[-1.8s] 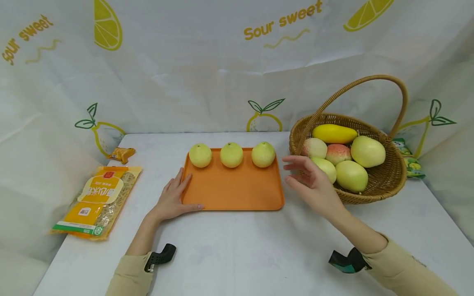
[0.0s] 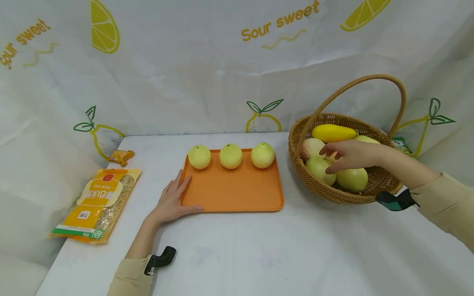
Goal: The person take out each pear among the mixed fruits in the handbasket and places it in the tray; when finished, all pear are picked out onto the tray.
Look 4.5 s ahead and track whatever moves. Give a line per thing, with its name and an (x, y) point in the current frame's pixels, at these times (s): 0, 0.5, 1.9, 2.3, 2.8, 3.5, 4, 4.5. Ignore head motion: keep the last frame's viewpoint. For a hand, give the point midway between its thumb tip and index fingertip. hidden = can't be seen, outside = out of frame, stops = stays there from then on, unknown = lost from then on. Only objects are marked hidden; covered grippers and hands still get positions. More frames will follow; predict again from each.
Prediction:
pale yellow-green pear: (320, 171) (318, 170) (317, 163) (315, 156) (323, 150) (326, 152) (318, 157) (290, 166)
right hand: (329, 165) (325, 168) (317, 165) (317, 155) (328, 145) (333, 147) (324, 155) (298, 161)

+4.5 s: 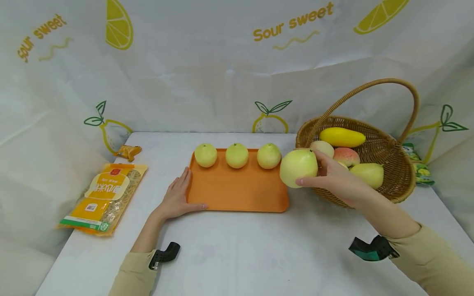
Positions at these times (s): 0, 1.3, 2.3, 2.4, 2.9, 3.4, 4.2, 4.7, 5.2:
pale yellow-green pear: (298, 168) (244, 183) (214, 188) (212, 188) (203, 186) stops
right hand: (305, 163) (247, 181) (217, 186) (214, 186) (206, 185) (204, 186) (213, 187) (231, 192) (256, 194)

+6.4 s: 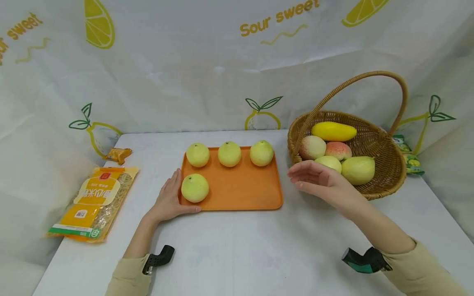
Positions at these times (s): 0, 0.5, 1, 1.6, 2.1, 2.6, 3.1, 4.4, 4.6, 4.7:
yellow-green pear with stem: (358, 170) (358, 170) (358, 170) (357, 170) (357, 171) (360, 169) (355, 166) (315, 154) (307, 156) (303, 157)
right hand: (300, 178) (335, 156) (354, 154) (365, 162) (361, 168) (365, 166) (361, 162) (322, 150) (315, 152) (311, 154)

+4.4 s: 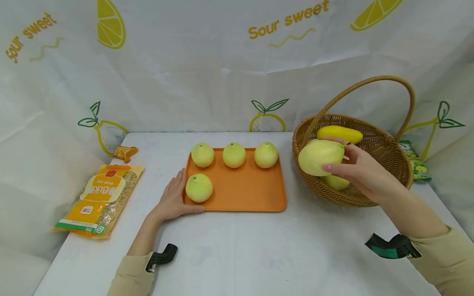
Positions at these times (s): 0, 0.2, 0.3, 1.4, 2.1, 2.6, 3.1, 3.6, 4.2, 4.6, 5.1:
yellow-green pear with stem: (321, 158) (313, 159) (309, 161) (271, 185) (255, 188) (245, 189) (238, 189) (233, 189) stops
right hand: (328, 154) (321, 156) (317, 157) (278, 181) (260, 185) (250, 184) (243, 185) (239, 185) (241, 187) (243, 188) (252, 187)

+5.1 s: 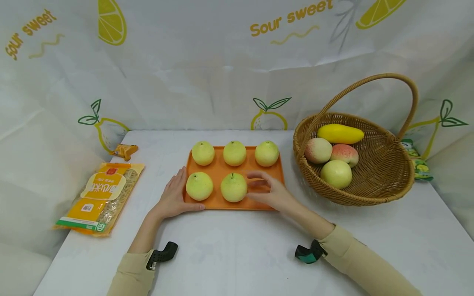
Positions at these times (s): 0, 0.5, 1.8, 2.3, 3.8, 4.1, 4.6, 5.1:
pale yellow-green pear: (336, 174) (336, 174) (336, 174) (336, 174) (325, 172) (327, 174) (327, 175) (330, 166)
right hand: (252, 185) (267, 188) (320, 166) (333, 166) (332, 165) (331, 167) (330, 172) (333, 163)

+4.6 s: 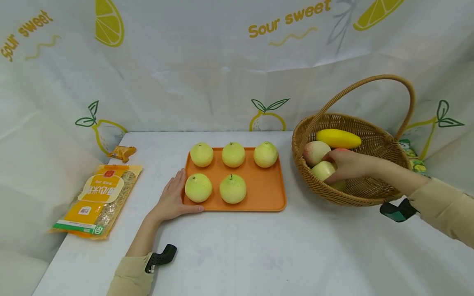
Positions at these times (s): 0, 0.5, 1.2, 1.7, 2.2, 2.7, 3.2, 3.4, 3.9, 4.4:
pale yellow-green pear: (326, 176) (329, 167) (328, 158) (312, 165) (289, 181) (279, 192) (275, 193) (272, 193) (271, 191) (267, 189)
right hand: (329, 173) (331, 164) (333, 152) (313, 161) (290, 178) (280, 192) (275, 192) (275, 191) (272, 190) (268, 187)

